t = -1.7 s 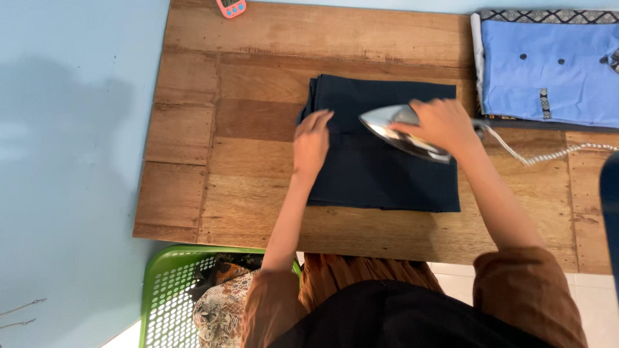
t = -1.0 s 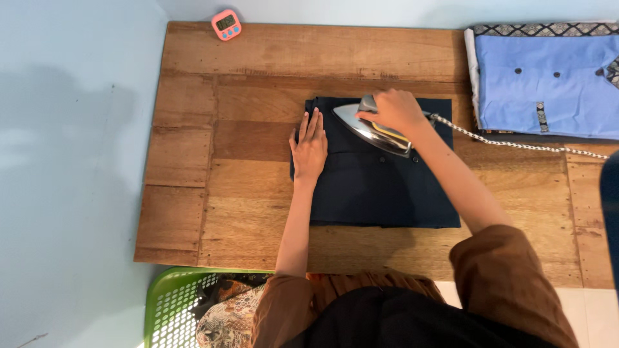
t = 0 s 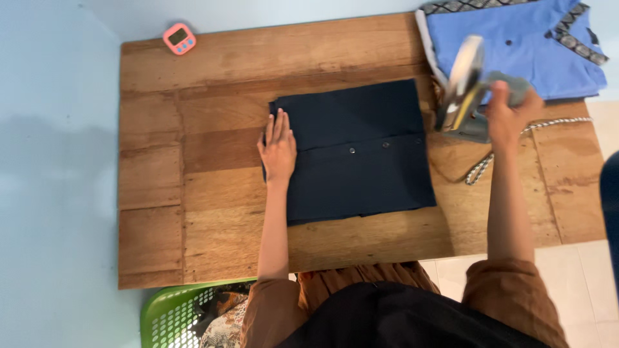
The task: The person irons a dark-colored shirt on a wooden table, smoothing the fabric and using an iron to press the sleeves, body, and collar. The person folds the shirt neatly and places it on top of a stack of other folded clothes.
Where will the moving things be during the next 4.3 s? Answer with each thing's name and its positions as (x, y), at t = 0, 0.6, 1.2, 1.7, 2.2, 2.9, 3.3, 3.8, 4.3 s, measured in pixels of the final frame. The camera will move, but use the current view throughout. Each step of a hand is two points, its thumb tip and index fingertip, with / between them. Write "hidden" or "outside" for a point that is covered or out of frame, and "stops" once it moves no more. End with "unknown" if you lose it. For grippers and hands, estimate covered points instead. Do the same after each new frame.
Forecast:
dark navy collared shirt: (350, 153) (350, 153) (350, 153) (347, 153) (369, 195) (334, 140) (335, 155) stops
corded clothes iron: (472, 93) (534, 146) (548, 147) (520, 152) stops
left hand: (290, 133)/(284, 114) (379, 149)/(388, 131) (430, 185)/(443, 168) (313, 206)/(330, 186) (294, 221)/(294, 200) (302, 135)/(295, 113) (287, 153)/(288, 136) (266, 151)/(268, 147) (300, 196)/(293, 178)
right hand: (501, 80)/(509, 84) (567, 164)/(551, 162) (565, 183)/(586, 174) (418, 204)/(401, 187) (460, 183)/(465, 169) (357, 131)/(360, 107) (365, 152)/(365, 128) (303, 169)/(298, 162) (312, 186)/(298, 173)

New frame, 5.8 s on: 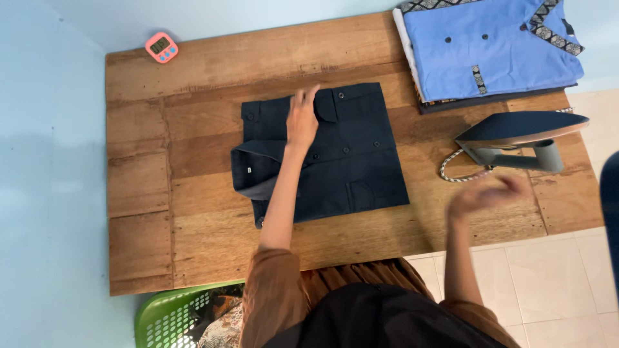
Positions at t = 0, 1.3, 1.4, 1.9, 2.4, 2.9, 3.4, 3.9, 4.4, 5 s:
corded clothes iron: (517, 139) (517, 139) (517, 139) (517, 139) (506, 134) (362, 103) (294, 115) (292, 115) (306, 119) (333, 116)
left hand: (309, 108)/(318, 86) (344, 74)/(354, 57) (338, 71)/(342, 58) (332, 96)/(332, 78) (263, 97)/(254, 85) (242, 114)/(237, 109) (239, 120)/(235, 115) stops
right hand: (490, 167)/(504, 174) (343, 111)/(346, 119) (343, 111)/(347, 117) (475, 166)/(492, 170) (523, 155)/(527, 145) (378, 95)/(400, 79) (290, 117)/(301, 96) (291, 118)/(301, 96) (307, 127)/(310, 102) (330, 117)/(343, 91)

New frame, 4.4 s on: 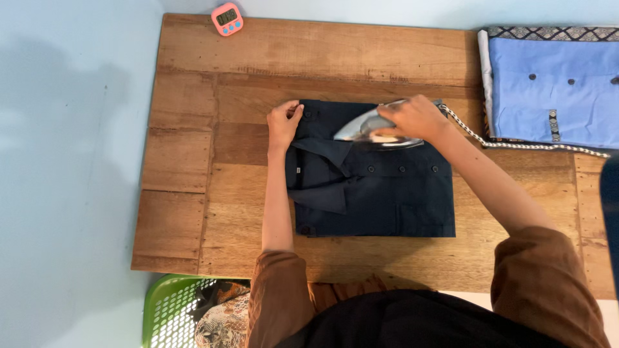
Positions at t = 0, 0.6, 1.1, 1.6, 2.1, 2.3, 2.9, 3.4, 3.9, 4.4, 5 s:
corded clothes iron: (381, 129) (408, 132) (420, 124) (451, 128) (400, 218) (391, 216) (376, 215) (415, 209) (442, 216) (526, 209) (574, 215)
left hand: (302, 106)/(298, 102) (302, 106)/(298, 101) (301, 105)/(297, 101) (302, 114)/(298, 102) (322, 192)/(316, 187) (321, 181)/(318, 181) (322, 181)/(317, 185) (321, 182)/(315, 186) (321, 182)/(315, 186) (323, 188)/(317, 181) (323, 182)/(316, 166)
right hand: (376, 135)/(383, 110) (401, 131)/(420, 107) (413, 112)/(442, 107) (451, 118)/(481, 117) (392, 224)/(404, 199) (383, 216)/(400, 192) (363, 215)/(382, 193) (403, 212)/(419, 188) (438, 221)/(461, 195) (538, 209)/(559, 212) (601, 254)/(590, 232)

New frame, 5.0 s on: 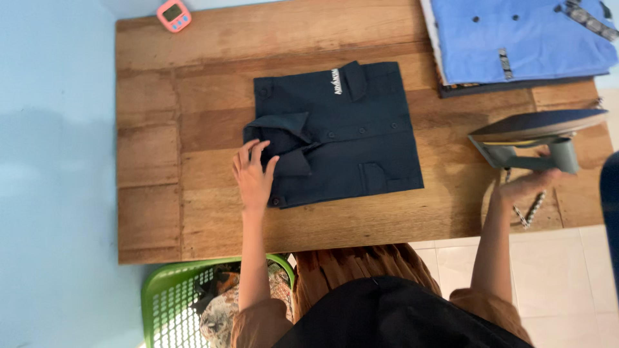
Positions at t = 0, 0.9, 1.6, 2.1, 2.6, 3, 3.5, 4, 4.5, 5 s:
corded clothes iron: (532, 140) (500, 143) (530, 137) (379, 113) (286, 125) (284, 123) (287, 122) (291, 111) (304, 154) (357, 132)
left hand: (278, 158)/(267, 143) (291, 155)/(286, 136) (367, 155)/(376, 138) (241, 149)/(238, 135) (234, 154)/(229, 143) (237, 154)/(227, 142) (237, 155)/(227, 143) (243, 163)/(239, 159) (251, 166)/(248, 168) (245, 164)/(239, 156)
right hand: (562, 172)/(551, 153) (295, 150)/(292, 133) (556, 153)/(545, 149) (391, 119)/(413, 99) (268, 126)/(282, 104) (266, 124)/(282, 102) (268, 122)/(285, 100) (278, 109)/(298, 85) (292, 167)/(299, 140) (362, 135)/(385, 109)

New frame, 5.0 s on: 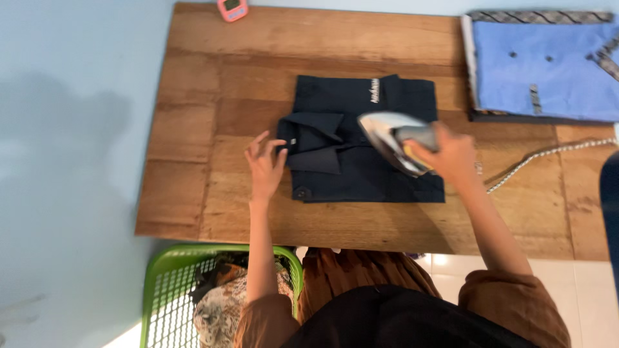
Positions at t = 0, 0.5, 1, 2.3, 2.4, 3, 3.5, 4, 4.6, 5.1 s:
dark navy collared shirt: (363, 140) (363, 140) (363, 140) (368, 138) (360, 141) (357, 137) (350, 133) (357, 133) (592, 29) (559, 46)
corded clothes iron: (401, 143) outside (610, 233) (603, 227) stops
left hand: (286, 151)/(283, 143) (434, 163)/(444, 155) (505, 214)/(524, 208) (321, 96)/(306, 56) (340, 104)/(319, 65) (291, 138)/(280, 118) (286, 154)/(280, 152) (307, 139)/(295, 123) (505, 23)/(500, 2) (482, 50)/(472, 23)
right hand: (408, 146)/(434, 126) outside (616, 259)/(603, 254) (413, 166)/(437, 144) (409, 210)/(415, 189) (416, 123)/(426, 116) (412, 109)/(421, 111) (402, 115)/(414, 105) outside (539, 77)/(591, 65)

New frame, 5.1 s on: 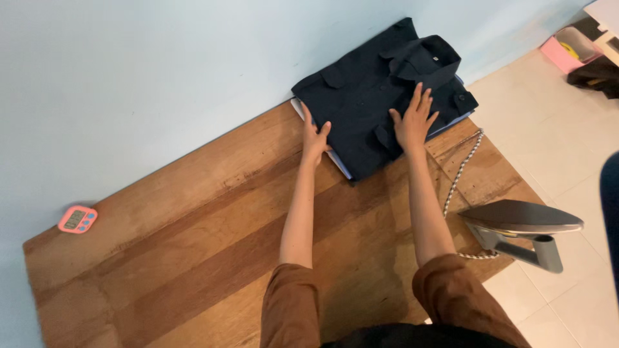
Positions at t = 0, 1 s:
dark navy collared shirt: (382, 99) (407, 107)
corded clothes iron: (520, 232) (499, 205)
left hand: (329, 125)/(306, 106) (467, 237)/(482, 223)
right hand: (389, 111)/(418, 85) (490, 210)/(503, 221)

